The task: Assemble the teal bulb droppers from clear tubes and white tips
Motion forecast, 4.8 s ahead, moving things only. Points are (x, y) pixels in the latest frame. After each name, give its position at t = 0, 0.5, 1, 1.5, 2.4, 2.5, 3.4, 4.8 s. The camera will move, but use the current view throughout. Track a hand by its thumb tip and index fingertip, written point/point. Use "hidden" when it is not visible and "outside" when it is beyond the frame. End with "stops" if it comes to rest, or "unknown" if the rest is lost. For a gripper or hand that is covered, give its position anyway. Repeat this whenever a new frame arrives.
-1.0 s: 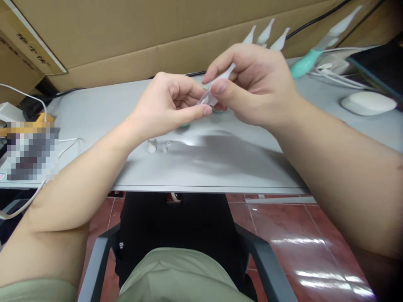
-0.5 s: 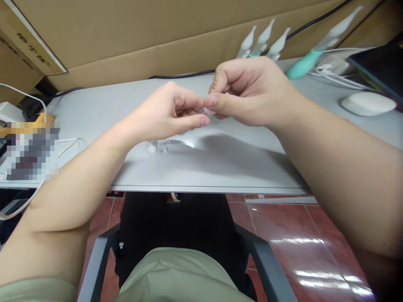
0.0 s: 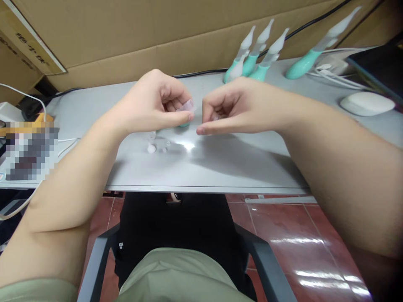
clear plastic tube: (187, 108) (190, 102) (190, 94) (192, 96) (192, 98) (192, 98) (195, 97) (192, 101)
white tapered dropper tip: (216, 116) (196, 148) stops
left hand: (192, 120)/(185, 119) (191, 106)/(194, 101) (212, 97)/(192, 92) (228, 89)/(191, 92) (225, 101)/(193, 95) (223, 98)/(193, 95) (229, 84)/(196, 93) (217, 102)/(189, 92)
right hand: (187, 137)/(212, 129) (190, 155)/(198, 150) (189, 103)/(207, 98) (185, 96)/(201, 95) (180, 96)/(204, 99) (180, 97)/(202, 100) (184, 89)/(201, 95) (181, 101)/(203, 100)

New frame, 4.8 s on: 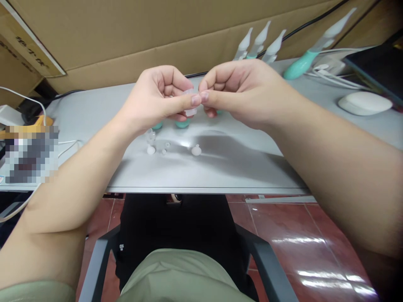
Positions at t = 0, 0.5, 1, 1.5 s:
clear plastic tube: (191, 102) (192, 105) (192, 105) (191, 112)
left hand: (215, 103)/(188, 94) (215, 107)/(195, 96) (203, 107)/(189, 97) (208, 119)/(192, 104)
right hand: (180, 103)/(201, 101) (187, 103)/(204, 105) (191, 103)/(205, 102) (199, 136)/(211, 129)

